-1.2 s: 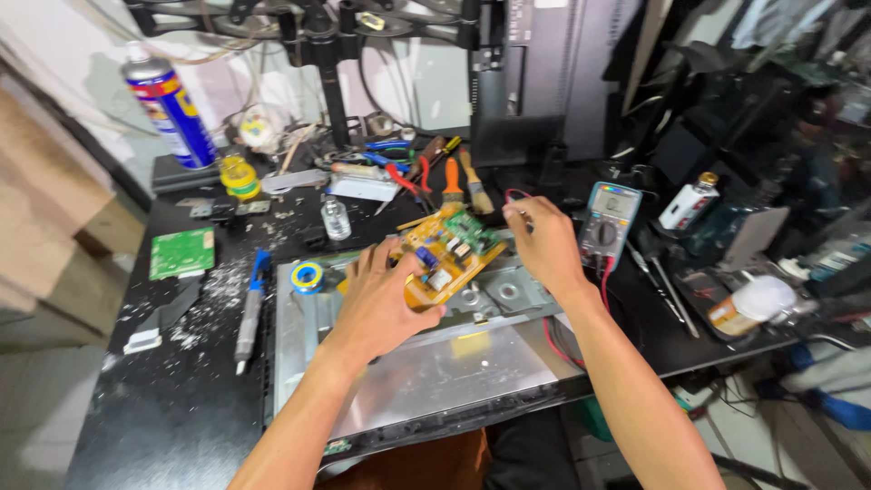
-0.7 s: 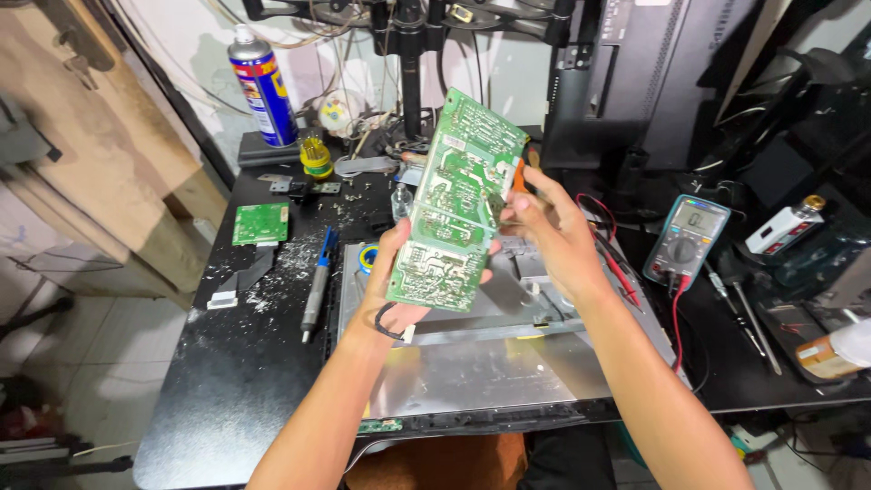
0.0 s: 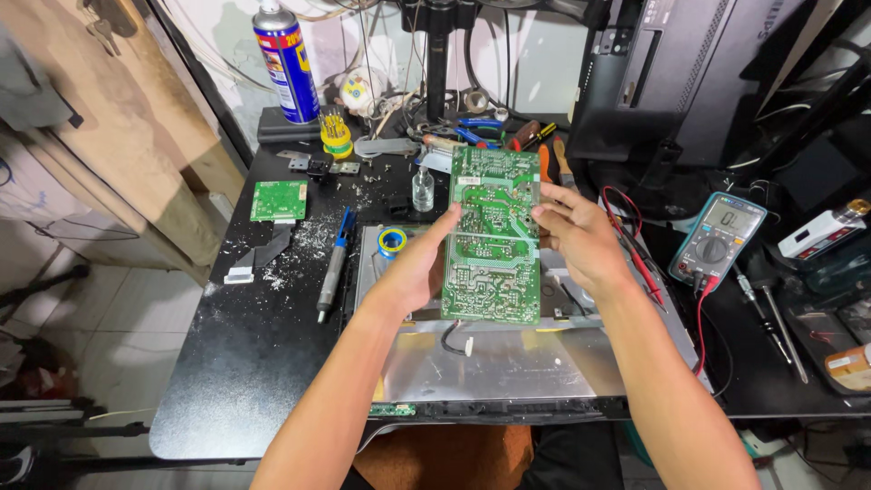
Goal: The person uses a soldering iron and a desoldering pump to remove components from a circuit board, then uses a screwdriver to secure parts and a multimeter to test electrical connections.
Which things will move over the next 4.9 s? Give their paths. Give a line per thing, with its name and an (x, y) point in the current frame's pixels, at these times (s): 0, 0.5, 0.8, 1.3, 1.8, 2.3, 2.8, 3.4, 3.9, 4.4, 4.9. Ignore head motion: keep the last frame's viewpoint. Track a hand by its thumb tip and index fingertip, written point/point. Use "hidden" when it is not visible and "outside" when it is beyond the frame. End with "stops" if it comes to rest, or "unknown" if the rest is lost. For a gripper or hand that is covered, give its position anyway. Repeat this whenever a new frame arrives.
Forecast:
large green and tan circuit board: (493, 235) (493, 259) stops
blue-handled soldering iron: hidden hidden hidden hidden hidden hidden (481, 179) (591, 161) (595, 165) (586, 201) (583, 221)
blue and yellow solder wire spool: (392, 242) (392, 242) (392, 242) (392, 242) (392, 242) (392, 242) (392, 242) (392, 242) (415, 241) (411, 231) (417, 251)
left hand: (455, 208)/(486, 220) (457, 235)/(452, 225) (458, 236)/(447, 221) (458, 221)/(445, 210) (456, 244)/(447, 234) (421, 305)/(416, 295) (401, 282)/(398, 271) (390, 212)/(398, 193) (430, 258)/(425, 231) (428, 232)/(430, 224) (441, 250)/(445, 244)
right hand: (538, 210)/(533, 186) (526, 233)/(523, 214) (526, 232)/(529, 211) (558, 205)/(561, 196) (617, 178)/(630, 177) (486, 206)/(489, 197) (485, 221)/(498, 208) (612, 184)/(637, 173) (627, 179)/(629, 164) (624, 189)/(630, 176) (620, 205)/(635, 186)

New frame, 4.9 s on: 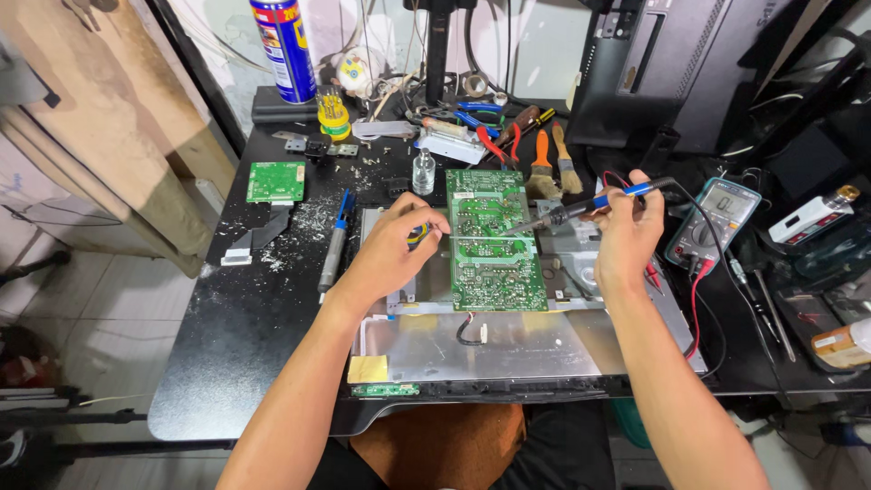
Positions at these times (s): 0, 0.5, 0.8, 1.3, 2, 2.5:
blue and yellow solder wire spool: (416, 235) (429, 241) stops
right hand: (617, 192)/(631, 173) (607, 198)/(621, 180) (604, 199)/(617, 182) stops

